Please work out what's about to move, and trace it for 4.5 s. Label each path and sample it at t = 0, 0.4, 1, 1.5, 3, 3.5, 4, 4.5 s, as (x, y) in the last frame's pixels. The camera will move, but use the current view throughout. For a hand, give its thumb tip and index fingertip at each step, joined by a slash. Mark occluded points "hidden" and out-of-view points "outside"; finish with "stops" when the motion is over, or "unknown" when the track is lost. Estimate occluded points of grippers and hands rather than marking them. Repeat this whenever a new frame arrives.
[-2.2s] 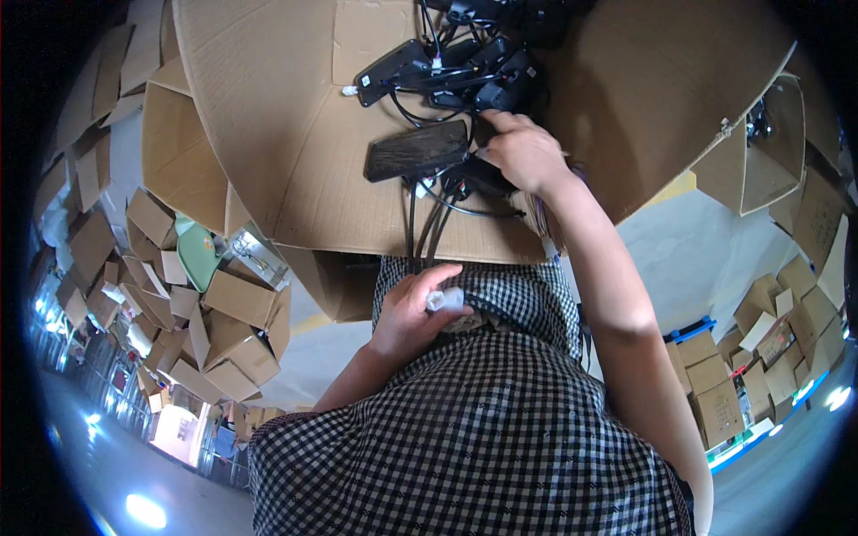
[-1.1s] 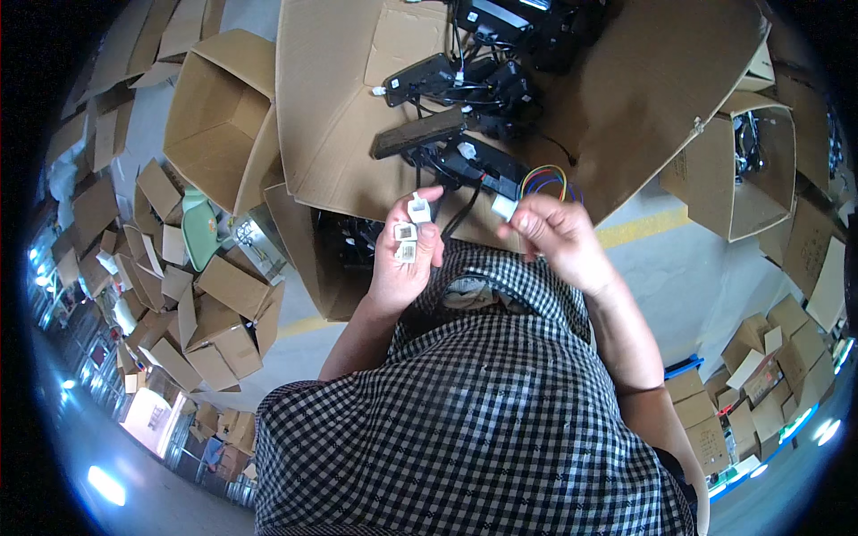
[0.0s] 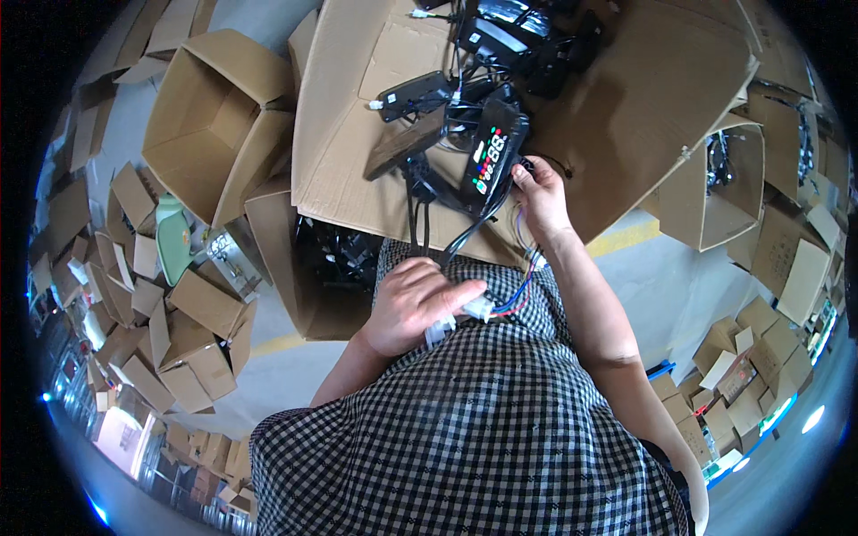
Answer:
multicoloured test cable with white plug: (523, 268) (558, 263) (609, 289) (607, 304) (541, 223) (550, 216) (563, 226) (550, 234)
black display unit with cables: (405, 145) (412, 185) hidden hidden hidden hidden hidden hidden
black display unit with cables: (492, 150) (469, 211) (492, 165) (450, 134) hidden hidden hidden hidden
black display unit with cables: hidden hidden hidden hidden (476, 133) (485, 151) (495, 169) (489, 168)
left hand: (466, 309)/(483, 283) (396, 271)/(394, 247) (495, 215)/(504, 190) (410, 190)/(421, 167) (450, 132)/(445, 125) (436, 249)/(442, 237) (485, 257)/(494, 237) (485, 296)/(486, 277)
right hand: (511, 171)/(507, 164) (450, 303)/(421, 290) (541, 287)/(533, 275) (564, 301)/(563, 279) (547, 240)/(541, 256) (531, 238)/(526, 250) (528, 254)/(520, 263) (497, 289)/(492, 292)

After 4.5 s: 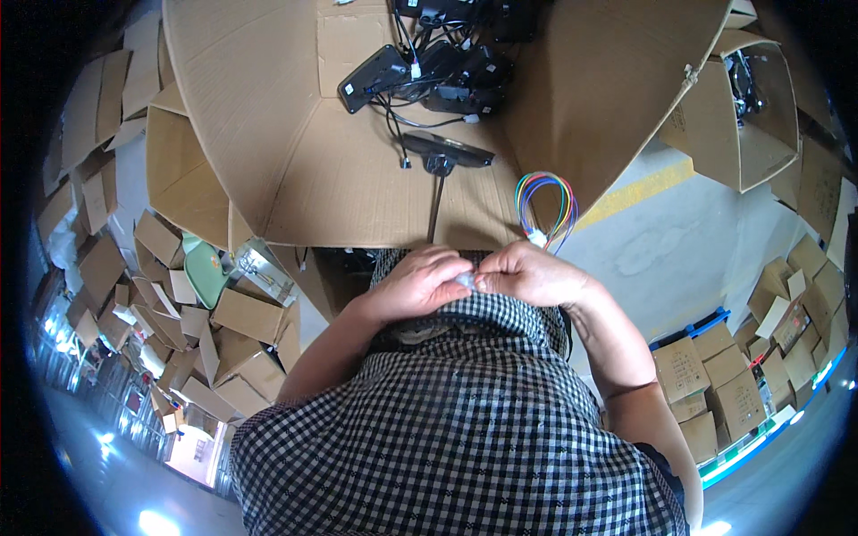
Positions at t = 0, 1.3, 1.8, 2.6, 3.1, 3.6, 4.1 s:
multicoloured test cable with white plug: (546, 205) (455, 216) (439, 228) hidden hidden (469, 241) (509, 189)
black display unit with cables: (446, 149) (313, 186) hidden hidden hidden (334, 197) (301, 254)
black display unit with cables: (463, 99) (403, 84) (330, 199) (356, 201) (369, 225) (408, 230) (323, 266)
left hand: (469, 295)/(468, 273) (320, 254)/(315, 233) (359, 266)/(349, 229) (372, 262)/(378, 246) (423, 312)/(407, 285) (380, 355)/(382, 345) (273, 352)/(277, 340)
right hand: (480, 286)/(479, 287) (409, 155)/(402, 146) (420, 268)/(407, 258) (381, 238)/(375, 234) (424, 270)/(427, 263) (421, 338)/(421, 334) (458, 223)/(473, 223)

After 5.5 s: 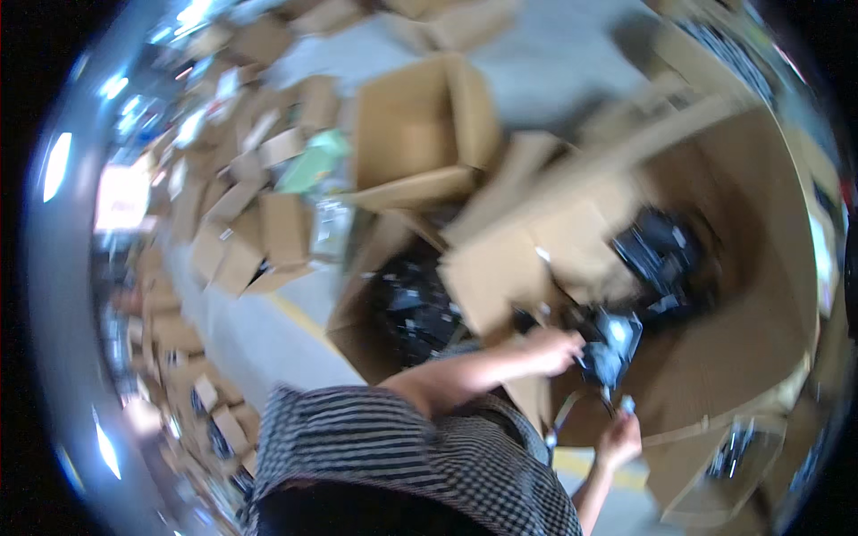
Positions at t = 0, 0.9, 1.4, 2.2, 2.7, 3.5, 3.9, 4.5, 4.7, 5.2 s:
multicoloured test cable with white plug: (576, 405) (591, 444) (591, 477) (575, 474) (561, 479) (571, 446) (585, 441) (586, 451) (582, 457) (574, 463)
black display unit with cables: (610, 348) (525, 433) (547, 474) (541, 469) (520, 395) hidden hidden hidden hidden hidden
black display unit with cables: hidden (584, 331) (584, 331) (584, 331) (584, 331) (584, 331) (529, 301) (533, 376) stops
left hand: (571, 359)/(576, 351) (537, 439)/(546, 412) (521, 473)/(533, 458) (493, 484)/(505, 475) (494, 386)/(502, 370) (523, 284)/(525, 290) (558, 341)/(572, 330) (515, 447)/(524, 433) (507, 458)/(521, 445) (515, 448)/(526, 440)
right hand: (623, 413)/(619, 421) (569, 450)/(558, 452) (557, 496)/(553, 493) (513, 502)/(507, 508) (482, 523)/(490, 526) (510, 459)/(506, 473) (586, 435)/(571, 440) (542, 450)/(532, 462) (540, 457)/(528, 465) (490, 488)/(490, 499)

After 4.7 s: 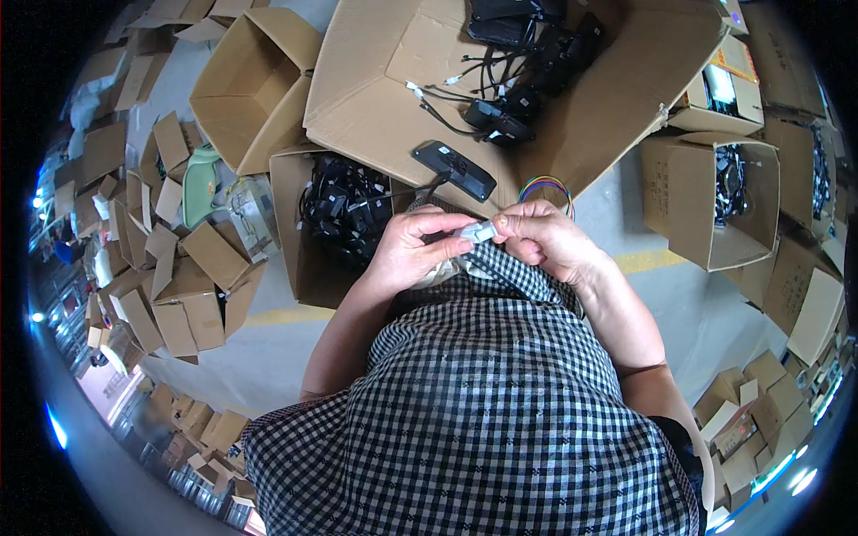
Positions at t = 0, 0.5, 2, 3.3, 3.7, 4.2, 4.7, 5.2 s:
multicoloured test cable with white plug: (546, 194) (545, 210) (549, 205) (560, 202) (559, 210) (546, 218) (559, 223) (559, 220)
black display unit with cables: (497, 122) (497, 122) (497, 122) (432, 115) (459, 148) (479, 176) (491, 172) (493, 167)
left hand: (468, 248)/(472, 225) (469, 232)/(477, 219) (496, 94)/(471, 70) (411, 177)/(411, 165) (448, 240)/(449, 232) (492, 277)/(486, 245) (499, 253)/(506, 225) (504, 268)/(514, 237)
right hand: (498, 220)/(495, 241) (471, 290)/(485, 307) (527, 245)/(521, 255) (542, 236)/(538, 246) (543, 243)/(546, 253) (516, 266)/(523, 280) (521, 257)/(522, 280) (531, 253)/(527, 273)

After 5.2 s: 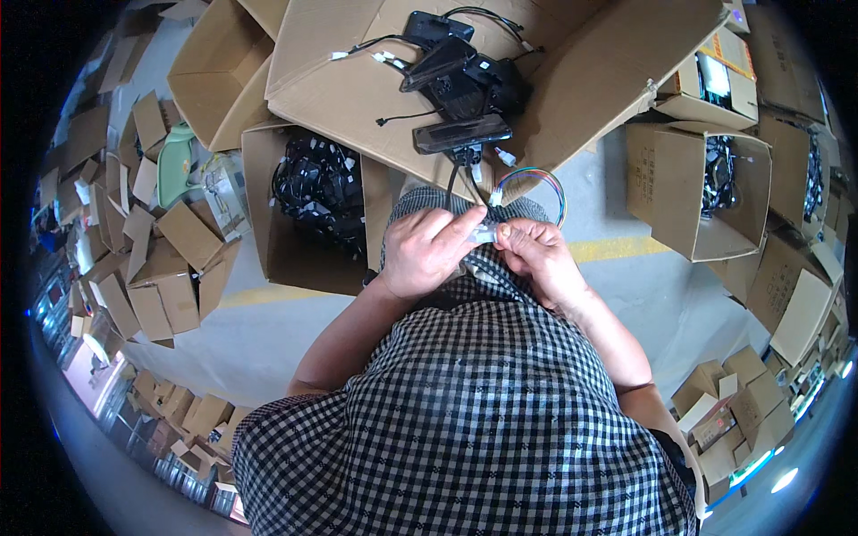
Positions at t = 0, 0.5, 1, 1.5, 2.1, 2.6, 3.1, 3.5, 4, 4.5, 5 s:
multicoloured test cable with white plug: (532, 193) (526, 182) (545, 162) (551, 179) (513, 234) (506, 217) (504, 200) (514, 142) (483, 166) (465, 185) (494, 220)
black display unit with cables: (461, 134) (454, 131) (375, 143) hidden hidden hidden hidden hidden hidden hidden hidden
black display unit with cables: (460, 98) (460, 98) (469, 100) (449, 89) (450, 105) (448, 107) (423, 107) (386, 93) (408, 98) (412, 106) (416, 96)
black display unit with cables: (499, 80) (499, 80) (499, 80) (499, 80) (499, 80) (499, 80) (499, 80) (475, 70) (449, 116) (456, 128) (462, 121)
left hand: (472, 244)/(482, 211) (447, 229)/(445, 204) (268, 252)/(252, 250) (476, 181)/(495, 171) (475, 198)/(472, 185) (459, 216)/(459, 197) (362, 154)/(364, 151) (387, 163)/(389, 144) (436, 169)/(440, 157) (433, 183)/(439, 187) (454, 218)/(460, 212)
right hand: (500, 228)/(496, 250) (487, 206)/(486, 224) (497, 165)/(504, 165) (498, 197)/(502, 196) (507, 194)/(502, 212) (507, 216)/(507, 221) (475, 170)/(474, 173) (532, 117)/(507, 110) (479, 169)/(484, 177) (455, 197)/(461, 200) (482, 142)/(495, 139)

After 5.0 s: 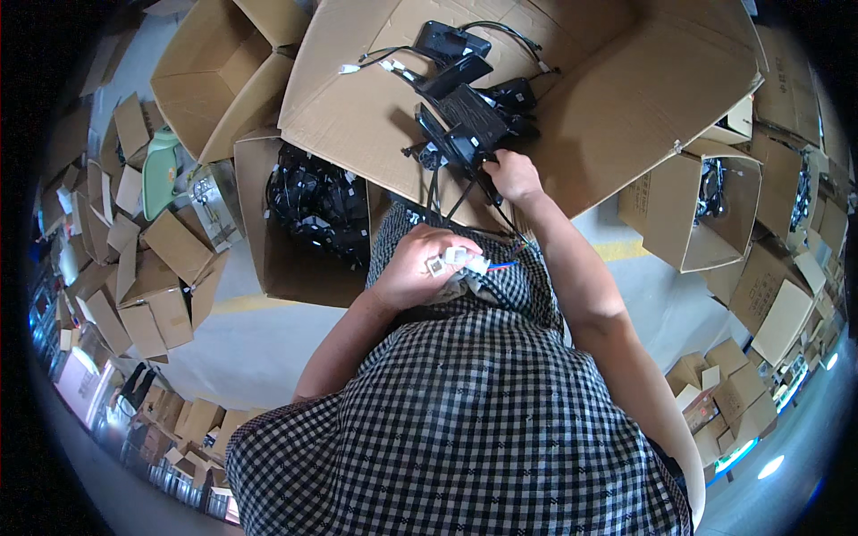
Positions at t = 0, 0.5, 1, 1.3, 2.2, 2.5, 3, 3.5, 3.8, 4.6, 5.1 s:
multicoloured test cable with white plug: (507, 263) (478, 266) (514, 250) (483, 254) (394, 200) (436, 196) (409, 271) (448, 269) (458, 291) (564, 259) (551, 209)
black display unit with cables: (433, 138) (390, 171) (325, 275) hidden hidden hidden hidden hidden hidden hidden hidden
black display unit with cables: (466, 147) (432, 142) (335, 236) (375, 227) (263, 310) (306, 250) (380, 235) (392, 244) (354, 255) hidden hidden
left hand: (469, 261)/(474, 253) (445, 269)/(448, 259) (208, 332)/(227, 310) (255, 251)/(268, 250) (203, 390)/(210, 375) (228, 321)/(235, 315) (429, 250)/(433, 237) (374, 255)/(375, 253) (298, 258)/(304, 260) (311, 167)/(310, 153) (341, 63)/(342, 71)
right hand: (485, 169)/(497, 163) (485, 181)/(472, 173) (508, 241)/(512, 250) (508, 257)/(496, 262) (385, 178)/(389, 192) (464, 141)/(455, 153) (407, 230)/(405, 243) (459, 224)/(455, 239) (465, 260)/(464, 269) (604, 236)/(587, 248) (567, 203)/(555, 216)

